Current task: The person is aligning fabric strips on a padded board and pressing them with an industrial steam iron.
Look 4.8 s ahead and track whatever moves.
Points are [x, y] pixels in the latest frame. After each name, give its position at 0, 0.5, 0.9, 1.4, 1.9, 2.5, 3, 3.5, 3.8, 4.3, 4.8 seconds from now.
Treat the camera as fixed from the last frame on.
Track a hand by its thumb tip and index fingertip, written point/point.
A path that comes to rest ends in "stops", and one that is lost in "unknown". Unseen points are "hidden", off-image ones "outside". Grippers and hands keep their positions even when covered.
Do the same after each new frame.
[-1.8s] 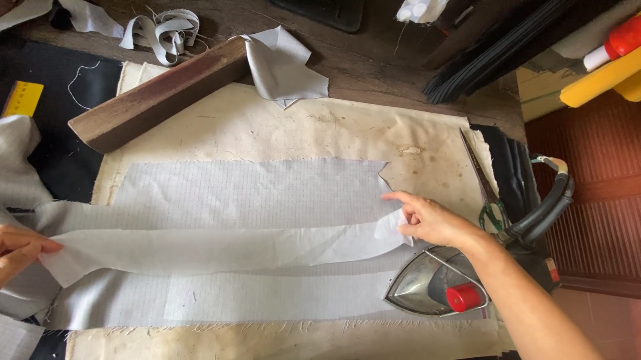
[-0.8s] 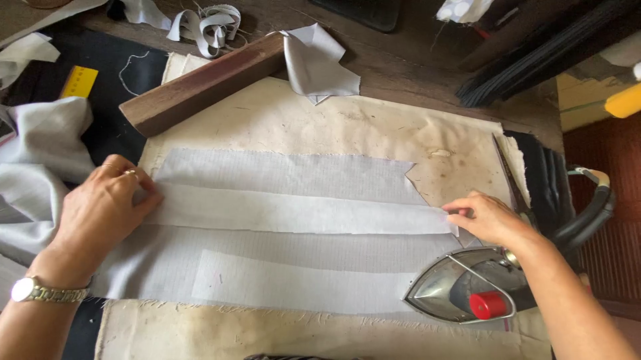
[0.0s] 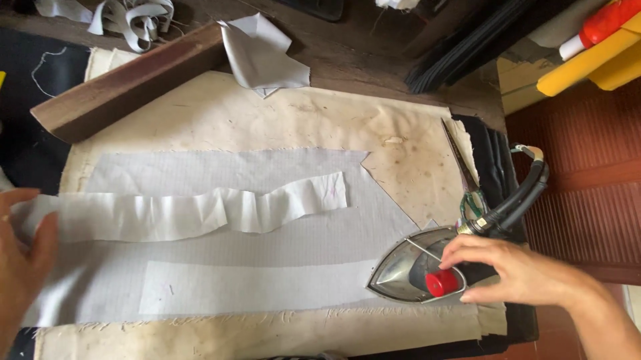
steam iron with red knob: [449, 266] [448, 266] [446, 265] [401, 279] [378, 283] [372, 286] [372, 286] [372, 286] [377, 287] [377, 284] [376, 291]
wooden tailor's clapper block: [135, 82] [135, 82] [135, 82] [135, 82] [137, 77] [106, 58] [440, 233] [549, 297] [491, 274] [498, 272] [498, 272]
green-handled scissors: [469, 186] [469, 186] [469, 186] [469, 186] [469, 186] [469, 186] [469, 186] [469, 186] [469, 186] [488, 186] [499, 172]
left hand: [54, 220]/[39, 197] [172, 311]/[178, 289] [164, 305]/[173, 290] [136, 306]/[154, 288] [120, 126]/[99, 90] [186, 72]/[179, 44] [402, 205]/[466, 195] [367, 300]/[378, 278] [436, 326]/[435, 306] [452, 292]/[450, 284] [448, 298]/[443, 289]
right hand: [459, 295]/[439, 271] [450, 282]/[460, 277] [449, 278]/[456, 275] [396, 289]/[398, 288] [372, 301]/[379, 294] [414, 247]/[418, 185] [425, 287]/[451, 199] [530, 311]/[543, 282] [482, 292]/[486, 259] [496, 223]/[491, 202] [499, 205]/[498, 192]

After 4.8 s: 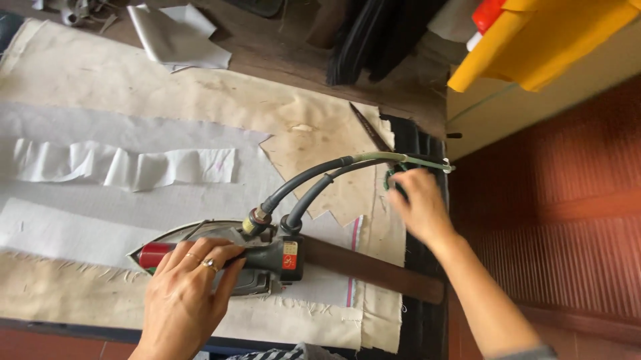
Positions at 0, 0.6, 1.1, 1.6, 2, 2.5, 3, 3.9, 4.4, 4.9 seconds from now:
wooden tailor's clapper block: [369, 270] [371, 262] [386, 258] [370, 249] [373, 264] [376, 266] [381, 255] [373, 257] [381, 253] [400, 257]
left hand: [241, 259]/[240, 249] [259, 264]/[249, 250] [262, 261]/[251, 250] [261, 259]/[251, 248] [264, 259]/[251, 248] [263, 261]/[251, 249] [263, 261]/[252, 249] [263, 261]/[252, 249] [261, 261]/[250, 250] [168, 255]/[165, 244]
right hand: [390, 198]/[393, 185] [349, 278]/[336, 244] [365, 272]/[353, 238] [350, 264]/[331, 233] [345, 279]/[332, 252] [353, 279]/[337, 256] [364, 270]/[349, 237] [346, 279]/[335, 245] [354, 270]/[346, 234] [217, 269]/[214, 235]

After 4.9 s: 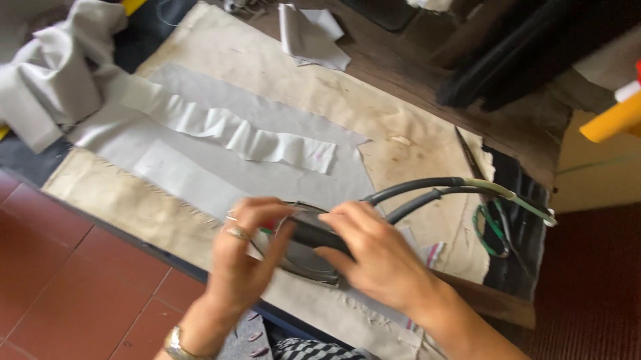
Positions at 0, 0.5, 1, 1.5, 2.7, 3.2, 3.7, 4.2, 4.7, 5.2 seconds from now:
steam iron with red knob: [316, 243] [315, 248] [316, 245] [315, 249] [303, 242] [238, 210] [228, 207] stops
wooden tailor's clapper block: [471, 297] [471, 297] [471, 297] [471, 297] [471, 297] [471, 297] [454, 304] [454, 304] [393, 280] [392, 281]
left hand: [290, 224]/[291, 213] [133, 201]/[137, 194] [110, 165]/[121, 151] [94, 152]/[103, 138] [89, 148]/[98, 136] [86, 146]/[93, 134] [91, 144]/[97, 133] [95, 143]/[102, 136] stops
right hand: [318, 250]/[322, 220] [283, 254]/[301, 237] [293, 251]/[305, 239] [293, 253]/[303, 241] [277, 244]/[285, 235] [202, 204]/[210, 198] [398, 267]/[407, 242] [412, 300]/[424, 263] [341, 270]/[354, 234] [350, 271]/[352, 234]

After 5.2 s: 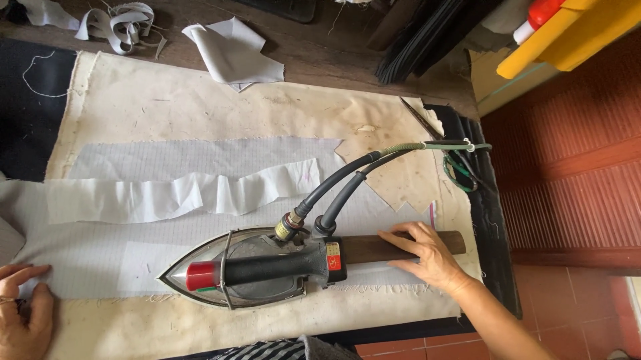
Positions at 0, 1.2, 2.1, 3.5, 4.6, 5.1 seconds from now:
wooden tailor's clapper block: [399, 246] [398, 232] [400, 242] [398, 262] [392, 235] [396, 256]
right hand: [389, 263]/[381, 233] [387, 250]/[385, 220] [396, 260]/[391, 229] [381, 284]/[375, 249] [392, 253]/[385, 220] [393, 273]/[386, 241]

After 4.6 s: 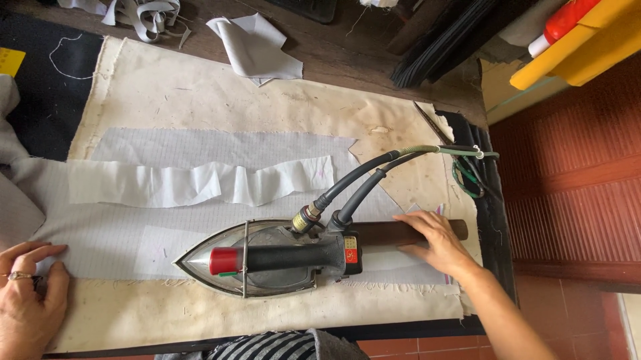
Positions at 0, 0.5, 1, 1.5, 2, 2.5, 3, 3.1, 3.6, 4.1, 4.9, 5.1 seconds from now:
steam iron with red knob: [270, 258] [270, 258] [270, 258] [270, 258] [270, 258] [278, 259] [287, 258] [286, 257] [285, 258] [283, 258] [194, 256] [188, 252]
wooden tailor's clapper block: [403, 233] [406, 254] [412, 267] [413, 255] [410, 243] [403, 250] stops
left hand: [55, 262]/[59, 250] [53, 263]/[58, 251] [54, 265]/[58, 252] [54, 264]/[58, 251] [54, 265]/[57, 249] [57, 270]/[58, 251] [52, 270]/[51, 249] [70, 274]/[66, 247] [56, 264]/[51, 245] [53, 268]/[62, 247] [31, 266]/[36, 249] [31, 266]/[37, 249]
right hand: [401, 251]/[396, 218] [401, 270]/[396, 239] [411, 281]/[406, 252] [419, 265]/[409, 238] [406, 259]/[401, 228] [291, 258]/[285, 227] [237, 297]/[254, 240] [237, 297]/[265, 248] [236, 292]/[278, 258] [234, 288]/[276, 256] [123, 286]/[173, 242] [244, 250]/[243, 217]

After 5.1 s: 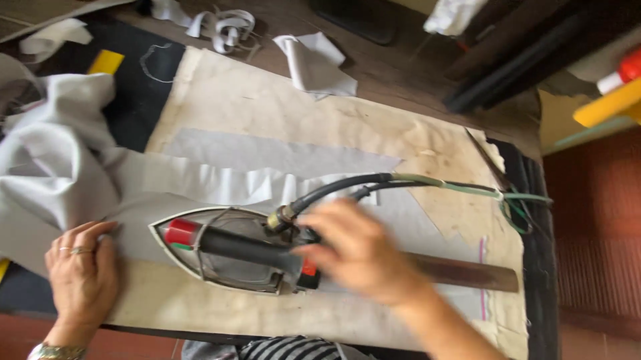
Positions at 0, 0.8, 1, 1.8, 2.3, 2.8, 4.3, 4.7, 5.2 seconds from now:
wooden tailor's clapper block: [451, 272] [415, 272] [390, 273] [388, 274] [388, 266] [390, 277] [387, 269] [383, 283] [402, 295]
right hand: [299, 255]/[301, 224] [414, 292]/[419, 256] [383, 292]/[389, 255] [391, 290]/[387, 259] [402, 280]/[392, 249] [388, 294]/[387, 259] [379, 287]/[381, 253] [376, 299]/[378, 265] [398, 312]/[399, 276]

